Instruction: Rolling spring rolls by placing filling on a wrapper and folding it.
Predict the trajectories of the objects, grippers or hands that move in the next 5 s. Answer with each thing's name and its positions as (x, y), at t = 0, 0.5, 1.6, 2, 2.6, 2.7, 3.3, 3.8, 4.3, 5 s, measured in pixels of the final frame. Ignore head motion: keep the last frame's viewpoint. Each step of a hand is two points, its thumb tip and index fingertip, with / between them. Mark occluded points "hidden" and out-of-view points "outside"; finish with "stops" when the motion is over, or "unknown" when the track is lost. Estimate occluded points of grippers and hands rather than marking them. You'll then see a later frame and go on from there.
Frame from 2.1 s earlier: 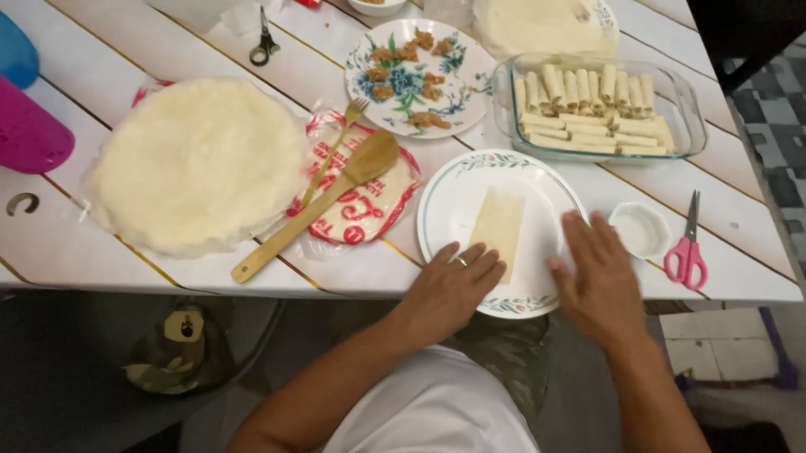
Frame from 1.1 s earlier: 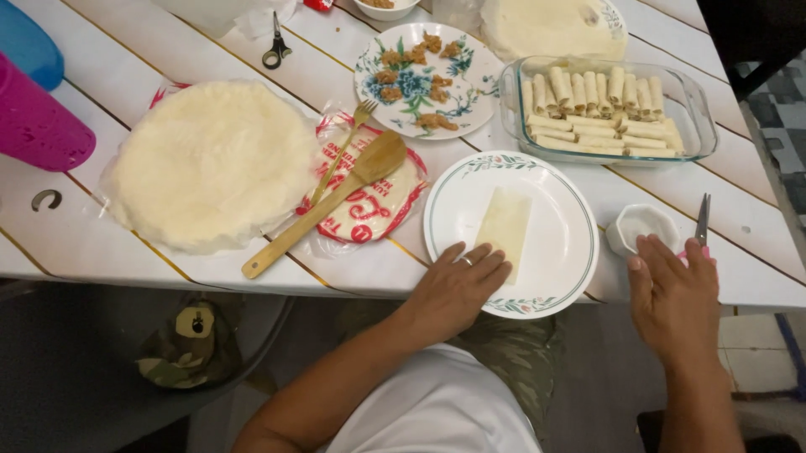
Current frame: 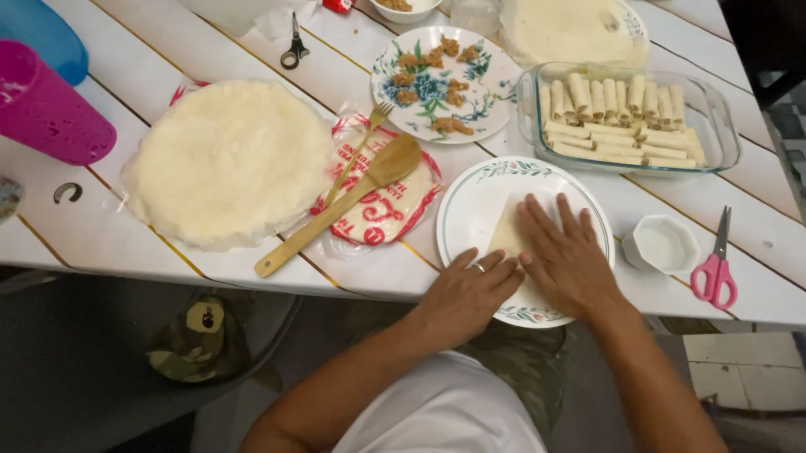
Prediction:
left hand: (498, 292)/(524, 275) (498, 291)/(524, 274) (499, 292)/(524, 278) (497, 295)/(525, 276) (496, 292)/(529, 275) (496, 293)/(525, 276) (495, 295)/(524, 277) (493, 295)/(522, 276) (496, 337)/(516, 265) (493, 259)/(504, 249)
right hand: (520, 252)/(518, 212) (529, 230)/(523, 193) (533, 277)/(524, 237) (527, 275)/(512, 235) (517, 236)/(509, 205) (530, 228)/(521, 199) (528, 295)/(516, 254) (531, 278)/(509, 248) (539, 269)/(513, 246) (535, 274)/(514, 246)

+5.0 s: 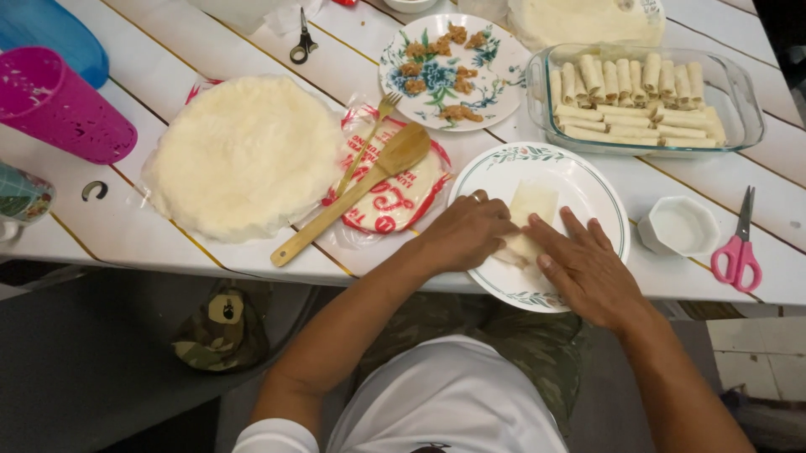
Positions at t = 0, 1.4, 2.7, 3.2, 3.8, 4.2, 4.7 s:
right hand: (544, 259)/(523, 231) (550, 242)/(542, 213) (658, 250)/(664, 255) (503, 258)/(496, 252) (525, 278)/(531, 267) (527, 274)/(532, 274) (526, 278)/(524, 264)

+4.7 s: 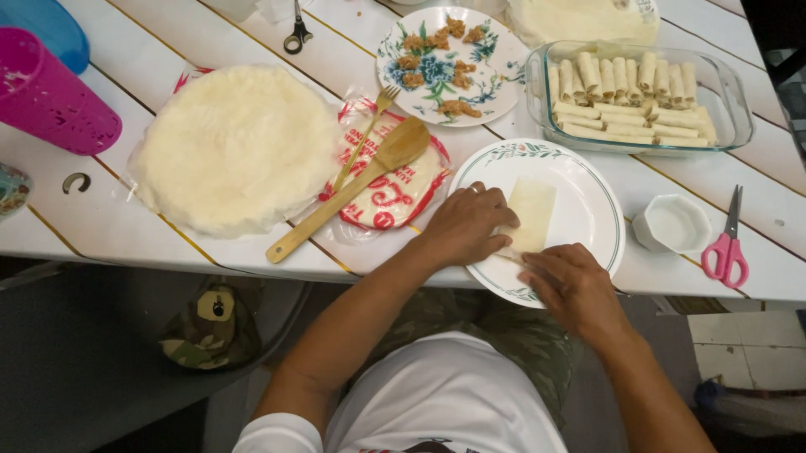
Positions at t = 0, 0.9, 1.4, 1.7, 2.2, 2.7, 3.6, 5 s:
left hand: (504, 240)/(509, 227) (507, 252)/(509, 249) (512, 244)/(512, 246) (512, 239)/(518, 244) (511, 234)/(518, 224) (509, 243)/(514, 237) (509, 240)/(507, 236) (513, 221)/(514, 227)
right hand: (527, 273)/(525, 259) (535, 266)/(527, 257) (543, 268)/(534, 239) (549, 261)/(541, 242) (546, 247)/(543, 236) (543, 244)/(545, 240) (543, 251)/(542, 239) (547, 240)/(536, 231)

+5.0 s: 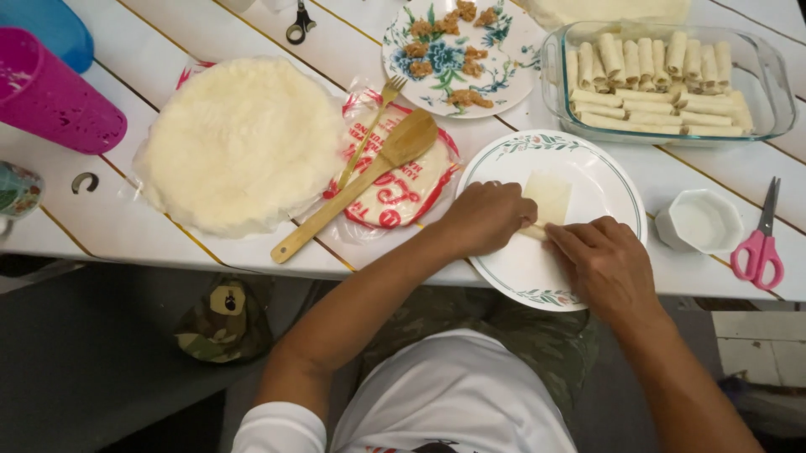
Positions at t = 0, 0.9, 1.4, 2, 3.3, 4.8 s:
left hand: (524, 219)/(525, 226) (524, 224)/(530, 220) (525, 221)/(537, 219) (527, 215)/(537, 215) (527, 215)/(531, 211) (530, 206)/(538, 203)
right hand: (560, 240)/(548, 229) (560, 240)/(556, 231) (558, 232)/(554, 226) (565, 230)/(558, 223) (559, 226)/(556, 216) (562, 226)/(565, 202)

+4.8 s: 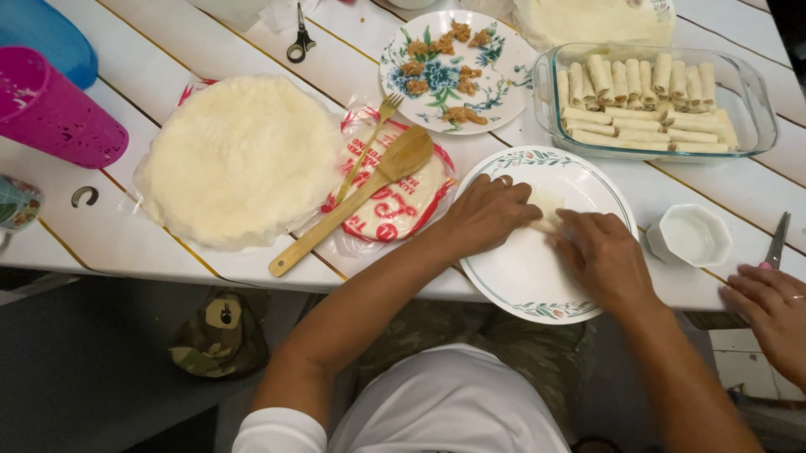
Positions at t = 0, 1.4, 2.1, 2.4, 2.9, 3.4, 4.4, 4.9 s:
spring roll wrapper with filling: (544, 215) (545, 208) (546, 203) (548, 200) (547, 195) (548, 191) (551, 186) (547, 196)
left hand: (525, 219)/(532, 216) (525, 214)/(536, 204) (530, 205)/(538, 198) (531, 199)/(534, 198) (535, 197)/(543, 190) (539, 190)/(541, 187) (542, 189)/(544, 184) (545, 212)/(559, 189)
right hand: (556, 239)/(559, 216) (565, 221)/(559, 214) (568, 210)/(564, 205) (570, 208)/(565, 196) (563, 199)/(558, 196) (562, 197)/(559, 191) (557, 199)/(559, 179) (553, 202)/(546, 199)

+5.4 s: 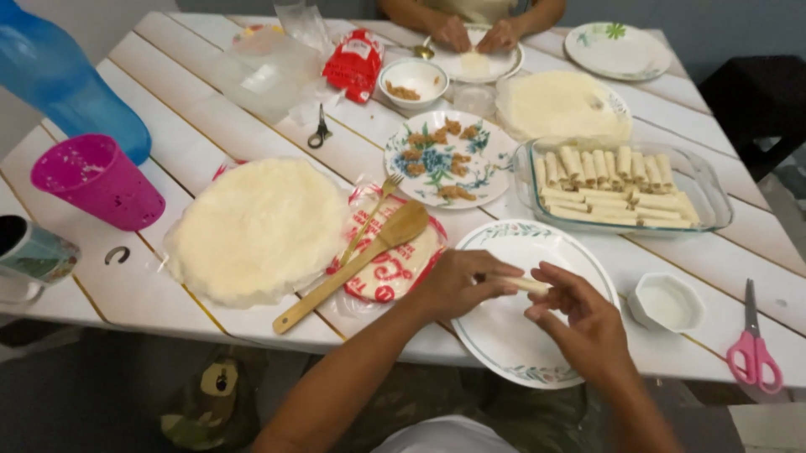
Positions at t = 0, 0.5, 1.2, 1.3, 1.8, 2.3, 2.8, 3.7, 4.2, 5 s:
spring roll wrapper with filling: (524, 284) (511, 299) (499, 305) (497, 306) (495, 309) (497, 317) (498, 319) (494, 315) (491, 312) (492, 333)
left hand: (514, 289)/(522, 272) (511, 300)/(519, 296) (502, 313)/(509, 293) (502, 314)/(508, 296) (500, 320)/(502, 294) (499, 322)/(505, 307) (494, 326)/(498, 310) (489, 321)/(490, 305) (488, 318)/(488, 303) (497, 349)/(504, 316)
right hand: (529, 313)/(541, 267) (520, 308)/(529, 283) (506, 309)/(510, 290) (507, 310)/(508, 295) (508, 315)/(510, 300) (500, 321)/(503, 306) (501, 333)/(503, 302) (505, 338)/(522, 290) unknown

